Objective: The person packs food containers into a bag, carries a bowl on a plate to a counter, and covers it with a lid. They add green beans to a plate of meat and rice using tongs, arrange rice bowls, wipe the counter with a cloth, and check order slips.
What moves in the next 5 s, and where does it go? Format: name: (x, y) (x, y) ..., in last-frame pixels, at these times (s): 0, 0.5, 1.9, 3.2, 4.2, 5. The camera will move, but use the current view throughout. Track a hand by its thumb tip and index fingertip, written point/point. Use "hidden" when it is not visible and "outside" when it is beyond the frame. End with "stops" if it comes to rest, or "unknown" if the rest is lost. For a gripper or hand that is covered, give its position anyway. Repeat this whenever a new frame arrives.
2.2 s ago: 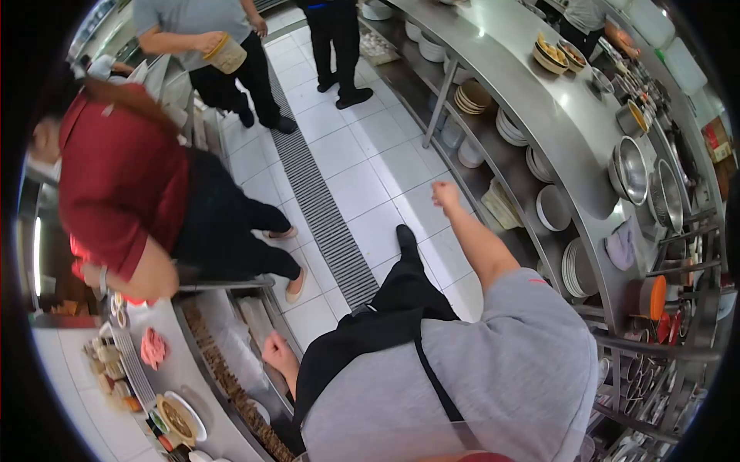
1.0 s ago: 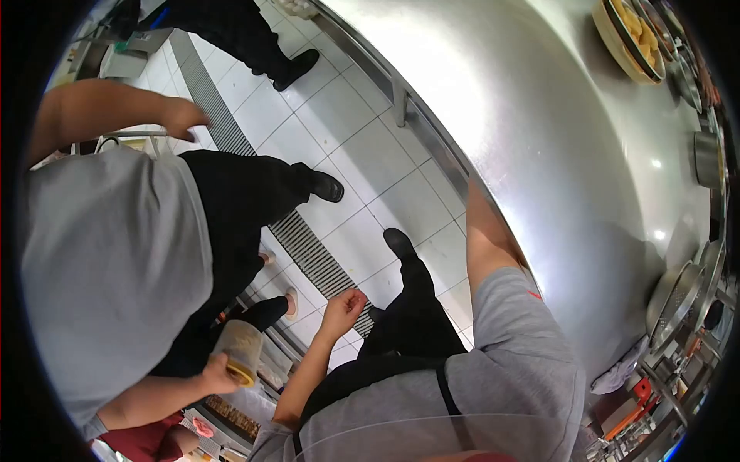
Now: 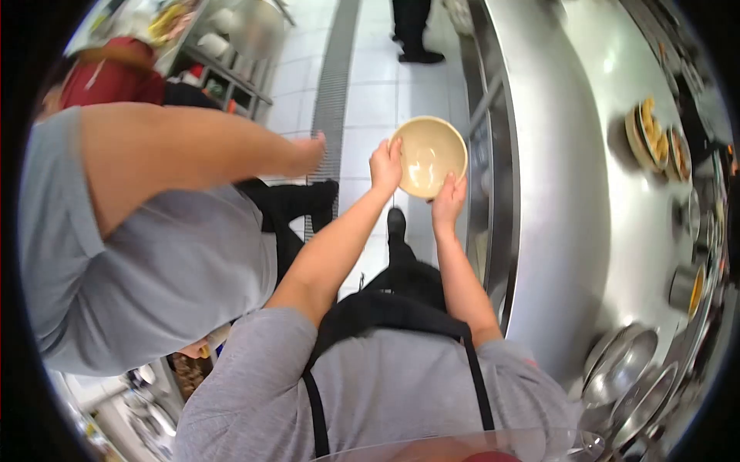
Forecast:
beige clay pot lid: (428, 157) (376, 136) (108, 294) (119, 284) stops
left hand: (400, 138)/(397, 144) (334, 124)/(337, 132) (173, 374)/(171, 376) (131, 299)/(131, 301) stops
right hand: (450, 171)/(448, 167) (402, 117)/(379, 115) (99, 299)/(95, 291) (115, 238)/(113, 234) stops

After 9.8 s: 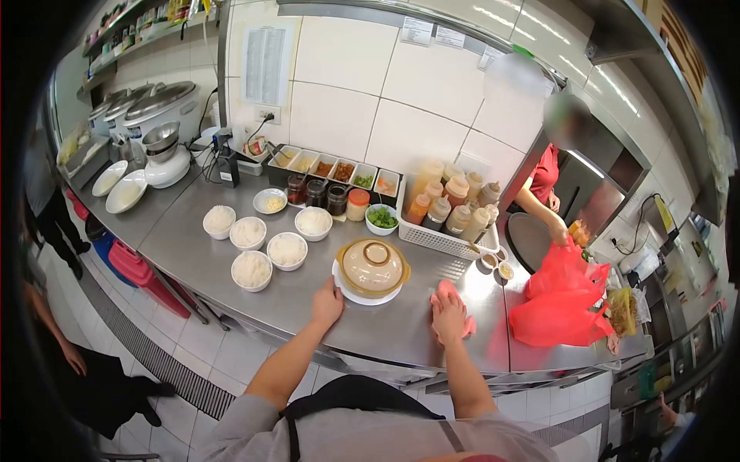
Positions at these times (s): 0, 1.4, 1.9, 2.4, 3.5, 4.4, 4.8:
right hand: (437, 301)/(441, 292) (516, 104)/(521, 88) (519, 105)/(525, 90) (539, 105)/(541, 90) (493, 89)/(491, 73) (496, 98)/(496, 82) (515, 106)/(517, 90)

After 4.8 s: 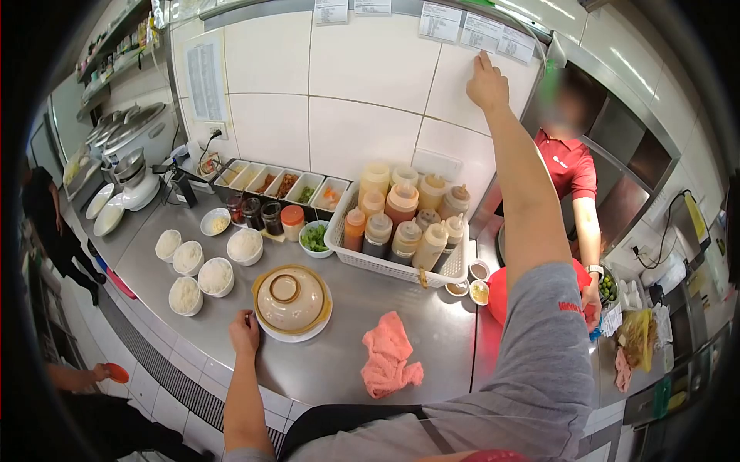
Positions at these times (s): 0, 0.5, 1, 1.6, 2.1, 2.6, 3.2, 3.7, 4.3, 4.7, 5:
beige clay pot lid: (290, 298) (290, 298) (290, 298) (286, 301) (284, 238) (290, 294) stops
left hand: (250, 313)/(250, 311) (249, 314)/(249, 310) (250, 314)/(249, 310) (249, 313)/(248, 310) (248, 312)/(248, 310) (249, 313)/(250, 310) (254, 310)/(254, 307) (250, 310)/(251, 308) (248, 312)/(249, 308) (190, 322)/(190, 313) unknown
right hand: (478, 78)/(480, 56) (474, 82)/(477, 58) (363, 137)/(365, 116) (270, 304)/(268, 271) (270, 232)/(276, 218) (269, 292)/(270, 268) (296, 318)/(297, 292) (484, 336)/(491, 329) (482, 341)/(491, 333) stops

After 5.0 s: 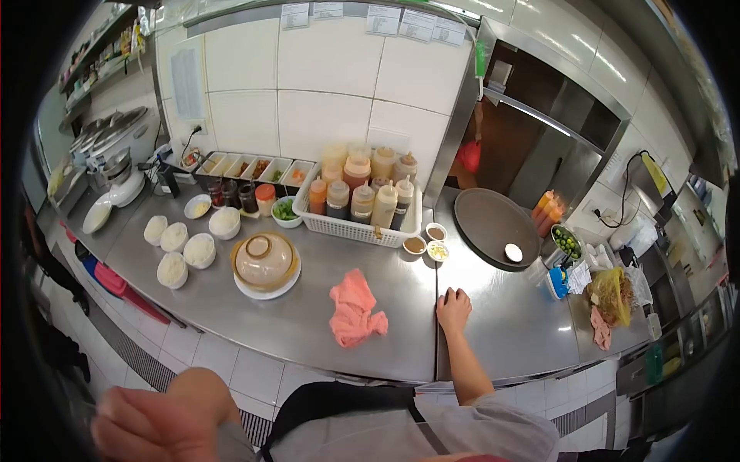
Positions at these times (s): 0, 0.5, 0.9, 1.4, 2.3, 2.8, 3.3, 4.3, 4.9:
right hand: (443, 295)/(451, 287) (444, 294)/(451, 289) (444, 294)/(451, 289) (441, 294)/(449, 289) (582, 300)/(584, 299) (582, 283)/(588, 279) (586, 275)/(586, 273) (590, 275)/(590, 270) (578, 284)/(579, 280)

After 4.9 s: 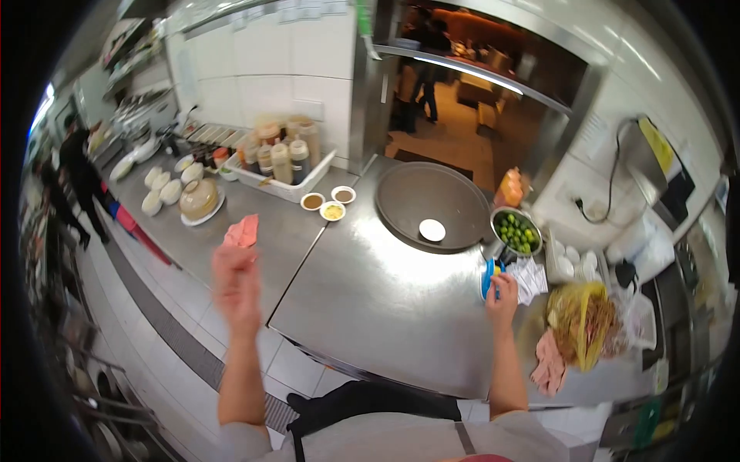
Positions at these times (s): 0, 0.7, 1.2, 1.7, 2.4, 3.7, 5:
white bowl of rice: (171, 192) (171, 192) (171, 192) (171, 192) (171, 192) (173, 187) (166, 178)
white bowl of rice: (161, 181) (161, 181) (161, 181) (161, 181) (161, 181) (161, 181) (157, 214)
right hand: (495, 283)/(495, 276) (264, 270)/(261, 264) (242, 207)/(239, 198) (279, 53)/(281, 37) (237, 79)/(242, 74) (181, 173)/(191, 176) (156, 228)/(157, 198)

